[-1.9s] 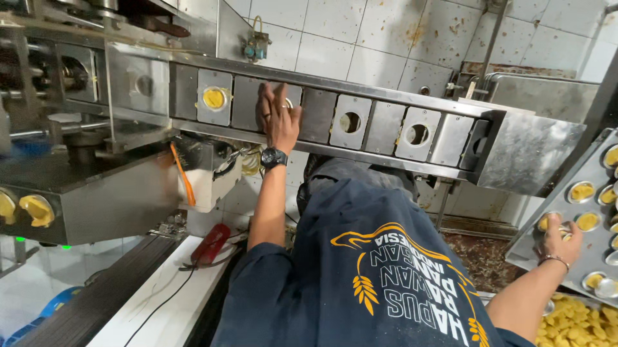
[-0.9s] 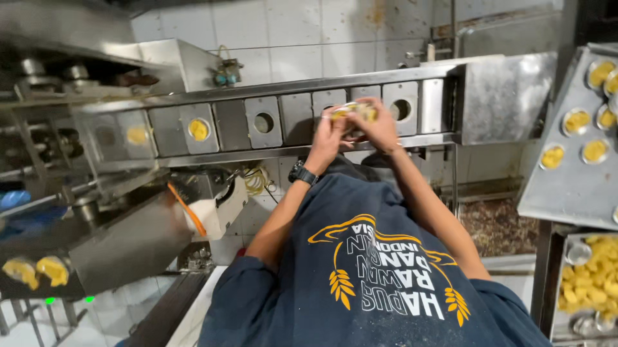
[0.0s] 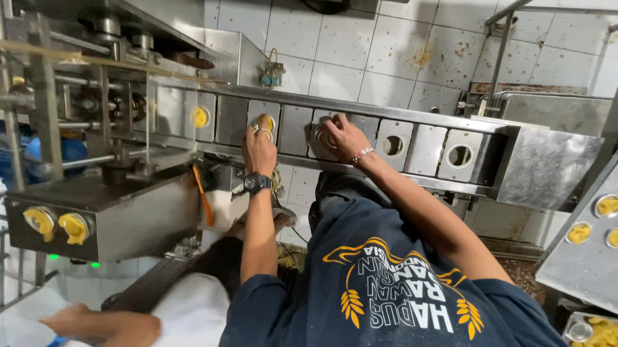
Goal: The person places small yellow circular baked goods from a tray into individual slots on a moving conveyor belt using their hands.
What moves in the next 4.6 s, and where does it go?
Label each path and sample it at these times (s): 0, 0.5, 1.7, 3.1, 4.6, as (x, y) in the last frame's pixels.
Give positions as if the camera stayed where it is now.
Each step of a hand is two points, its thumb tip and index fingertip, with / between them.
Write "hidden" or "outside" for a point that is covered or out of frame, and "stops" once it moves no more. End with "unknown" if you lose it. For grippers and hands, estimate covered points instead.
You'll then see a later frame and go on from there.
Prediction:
stack of pastry tins: (326, 135) (356, 133) (397, 141) hidden hidden
round tin of yellow pastry: (265, 123) (200, 104) (200, 104) hidden hidden
left hand: (264, 132)/(266, 119) (292, 125)/(287, 122) (336, 150)/(331, 141) (288, 143)/(284, 128) (480, 157)/(482, 129)
right hand: (331, 149)/(323, 122) (348, 137)/(351, 126) (379, 145)/(390, 132) (360, 153)/(362, 135) (573, 238)/(588, 228)

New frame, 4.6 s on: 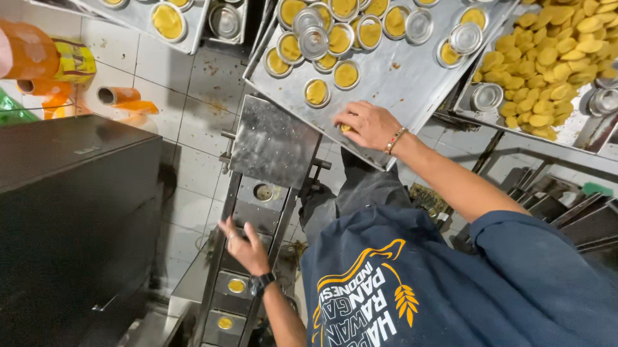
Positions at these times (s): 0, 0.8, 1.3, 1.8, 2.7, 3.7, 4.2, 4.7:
stack of pastry tins: (317, 93) (342, 81) (343, 115) (324, 102) (321, 95) (336, 95) (363, 71) (334, 100)
stack of pastry tins: hidden hidden hidden hidden (396, 31) (415, 46) (410, 15) (430, 4)
left hand: (247, 226)/(222, 223) (357, 95)/(349, 64) (359, 117)/(345, 87) (345, 127)/(327, 92) (341, 109)/(332, 82) (357, 103)/(348, 80) (378, 89)/(382, 60) (351, 109)/(345, 86)

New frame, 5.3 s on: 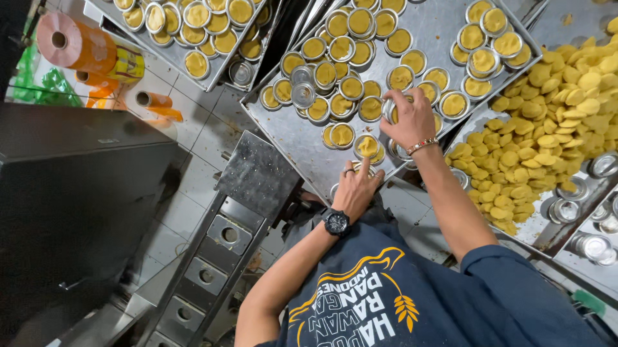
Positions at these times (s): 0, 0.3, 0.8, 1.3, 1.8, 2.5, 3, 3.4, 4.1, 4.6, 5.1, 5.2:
stack of pastry tins: (359, 172) (352, 171) (344, 181) (197, 291) (197, 301) (163, 343) (184, 315) (195, 305) (187, 307) (189, 309) (197, 293) (197, 295)
stack of pastry tins: (398, 111) (360, 109) (375, 114) (251, 233) (215, 261) (226, 245) (213, 262) (207, 275) (230, 257) (231, 238) (222, 248) (222, 250)
left hand: (371, 181)/(379, 172) (364, 172)/(372, 166) (351, 193)/(346, 168) (210, 283)/(188, 284) (206, 299)/(187, 297) (169, 334)/(156, 338) (193, 315)/(177, 310) (207, 303)/(189, 295) (193, 311)/(190, 299) (200, 311)/(187, 299) (207, 296)/(196, 287) (207, 297)/(195, 288)
right hand: (383, 121)/(386, 98) (354, 121)/(349, 97) (362, 121)/(370, 105) (248, 243)/(242, 226) (219, 269)/(209, 260) (233, 252)/(217, 238) (218, 271)/(206, 254) (210, 290)/(199, 270) (233, 269)/(219, 253) (234, 249)/(218, 231) (227, 256)/(215, 240) (227, 258)/(218, 240)

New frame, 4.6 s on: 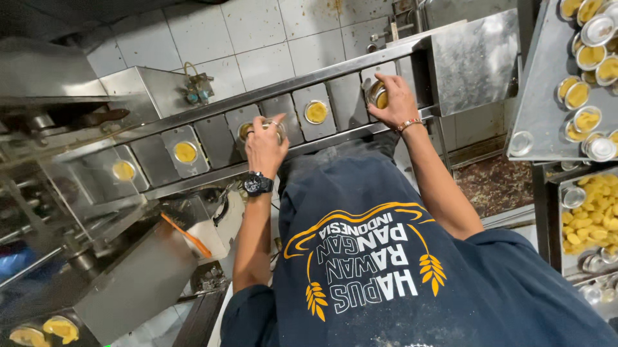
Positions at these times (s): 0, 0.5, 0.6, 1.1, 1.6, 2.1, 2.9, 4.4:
stack of pastry tins: (273, 130) (289, 122) (286, 122) (259, 132) (235, 141) (208, 149) (190, 162) (272, 136)
stack of pastry tins: (378, 94) (351, 97) (348, 99) (403, 95) (396, 91) (399, 85) (401, 89) (408, 81)
left hand: (283, 141)/(283, 118) (296, 133)/(297, 113) (293, 134)/(294, 114) (269, 142)/(266, 122) (246, 150)/(241, 128) (218, 157)/(211, 136) (201, 162)/(187, 144) (280, 147)/(280, 124)
right hand: (366, 108)/(371, 76) (345, 110)/(355, 83) (343, 112)/(356, 86) (386, 91)/(406, 79) (385, 96)/(400, 79) (386, 97)/(406, 72) (387, 98)/(411, 73) (402, 88)/(413, 73)

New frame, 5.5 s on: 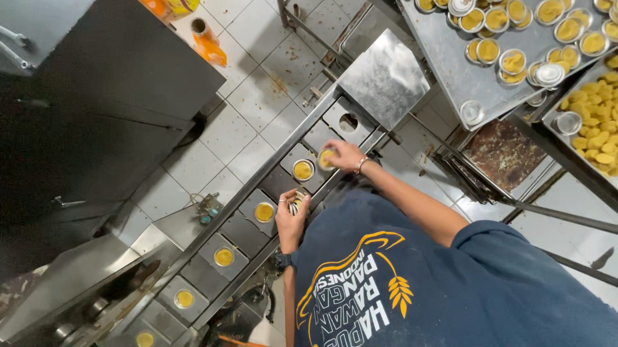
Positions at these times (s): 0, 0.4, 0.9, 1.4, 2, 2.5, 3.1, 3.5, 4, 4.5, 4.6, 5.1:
stack of pastry tins: (295, 202) (289, 208) (271, 216) (276, 219) (287, 215) (286, 215) (275, 214) (281, 215) (282, 214) (293, 196) (297, 194) (294, 180)
round tin of yellow pastry: (328, 158) (326, 138) outside outside outside outside outside outside hidden hidden hidden hidden
round tin of yellow pastry: hidden hidden (246, 204) (148, 315) (148, 315) (148, 315) (148, 315) (148, 315) (148, 315) (148, 315) (148, 315) hidden
round tin of yellow pastry: hidden hidden hidden hidden (191, 261) outside stops
round tin of yellow pastry: hidden hidden hidden hidden hidden (260, 197) (249, 223) stops
round tin of yellow pastry: hidden hidden hidden hidden hidden hidden (293, 172) (275, 199) (232, 257) stops
left hand: (308, 198)/(297, 192) (301, 202)/(289, 198) (283, 208)/(256, 209) (290, 213)/(271, 212) (298, 208)/(292, 202) (296, 206)/(291, 203) (285, 206)/(271, 202) (292, 203)/(288, 201) (289, 203)/(288, 203) (301, 188)/(300, 187) (308, 187)/(302, 183) (311, 185)/(296, 168)
right hand: (325, 162)/(323, 150) (332, 149)/(335, 123) (315, 169)/(310, 149) (301, 192)/(296, 188) (322, 164)/(320, 157) (308, 172)/(295, 159) (331, 161)/(325, 140) (314, 178)/(303, 158) (296, 216)/(289, 192) (310, 206)/(305, 195) (313, 197)/(310, 191) (342, 151)/(343, 136)

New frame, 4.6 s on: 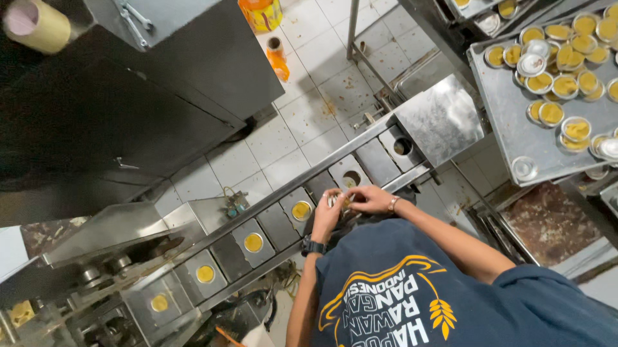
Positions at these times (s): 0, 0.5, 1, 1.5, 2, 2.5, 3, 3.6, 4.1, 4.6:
stack of pastry tins: (335, 200) (335, 186) (306, 210) (289, 225) (264, 246) (301, 223) hidden hidden hidden hidden
round tin of yellow pastry: hidden (383, 162) (358, 173) (338, 193) (302, 230) (351, 183) (387, 164) hidden hidden hidden
left hand: (348, 195)/(341, 191) (349, 195)/(340, 175) (318, 212)/(308, 201) (289, 216)/(283, 217) (269, 241)/(261, 238) (316, 216)/(303, 209) (345, 204)/(343, 182) (455, 147)/(455, 129) (612, 116)/outside (589, 134)/(602, 110)
right hand: (350, 207)/(347, 200) (385, 171)/(390, 158) (357, 184)/(356, 163) (345, 197)/(342, 189) (307, 223)/(300, 217) (357, 181)/(360, 174) (383, 172)/(386, 153) (566, 149)/(590, 126) (604, 124)/outside outside

